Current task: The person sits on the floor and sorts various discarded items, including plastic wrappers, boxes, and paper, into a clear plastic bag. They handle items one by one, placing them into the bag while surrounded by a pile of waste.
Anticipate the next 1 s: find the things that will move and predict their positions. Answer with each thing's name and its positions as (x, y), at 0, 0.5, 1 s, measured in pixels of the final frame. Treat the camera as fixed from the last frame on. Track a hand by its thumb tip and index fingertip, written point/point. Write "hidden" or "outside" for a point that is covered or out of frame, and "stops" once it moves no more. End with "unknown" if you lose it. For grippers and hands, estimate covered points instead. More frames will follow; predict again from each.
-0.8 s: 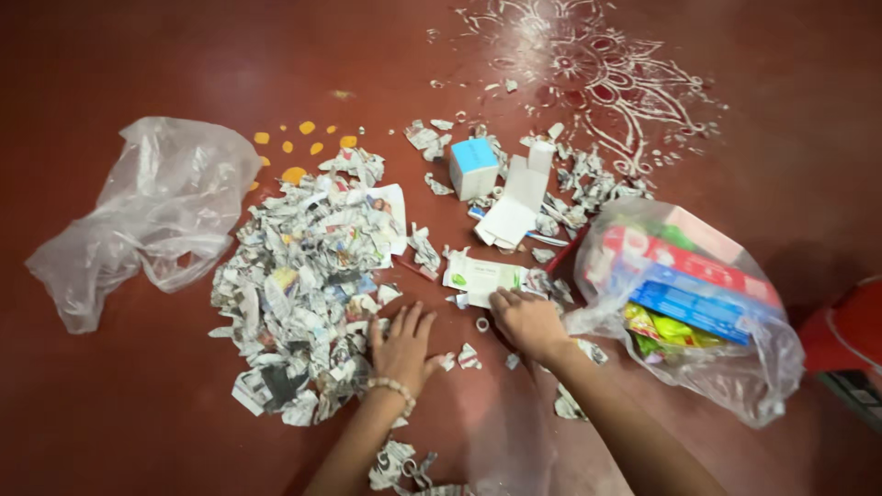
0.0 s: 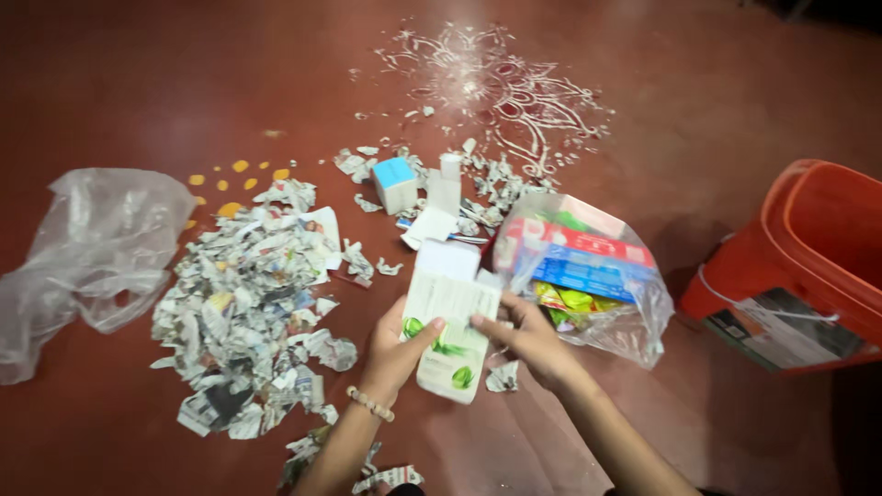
flattened white carton with green leaf print: (449, 325) (552, 335) (587, 281)
left hand: (439, 323)/(436, 300) (514, 316)/(508, 294) (533, 315)/(532, 277)
right hand: (477, 322)/(473, 308) (571, 339)/(562, 330) (603, 293)/(603, 283)

